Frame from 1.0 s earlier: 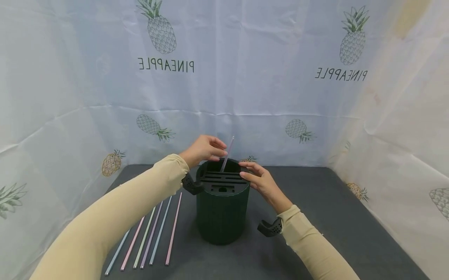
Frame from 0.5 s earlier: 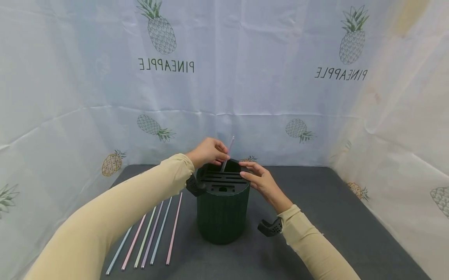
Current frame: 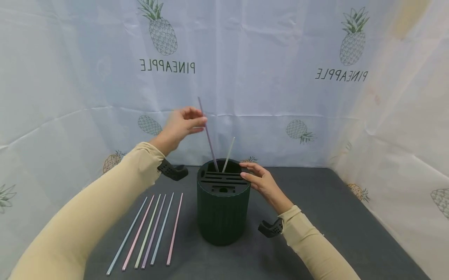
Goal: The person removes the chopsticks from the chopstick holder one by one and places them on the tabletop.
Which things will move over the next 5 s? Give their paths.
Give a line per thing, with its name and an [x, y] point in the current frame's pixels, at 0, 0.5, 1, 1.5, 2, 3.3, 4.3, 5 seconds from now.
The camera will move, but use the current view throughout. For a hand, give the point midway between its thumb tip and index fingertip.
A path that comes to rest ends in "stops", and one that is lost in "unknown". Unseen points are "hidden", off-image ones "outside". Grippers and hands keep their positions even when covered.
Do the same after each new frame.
purple chopstick: [208, 136] [134, 131] [115, 196] [117, 224] [119, 234] stops
pale green chopstick: [229, 155] [229, 155] [229, 155] [229, 155] [229, 155] [229, 155] [228, 155] [216, 146]
left hand: [204, 118] [123, 104] [114, 171] [123, 202] [128, 212] [144, 161] [230, 150] [211, 122]

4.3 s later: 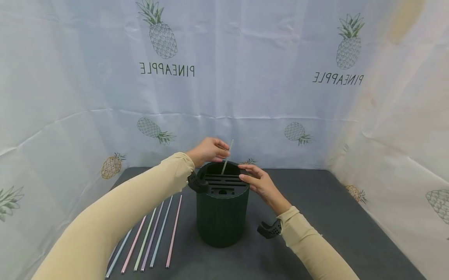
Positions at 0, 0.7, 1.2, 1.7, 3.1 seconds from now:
pale green chopstick: [227, 157] [215, 148] [133, 134] [101, 202] hidden
left hand: [230, 152] [211, 124] [121, 103] [103, 171] unknown

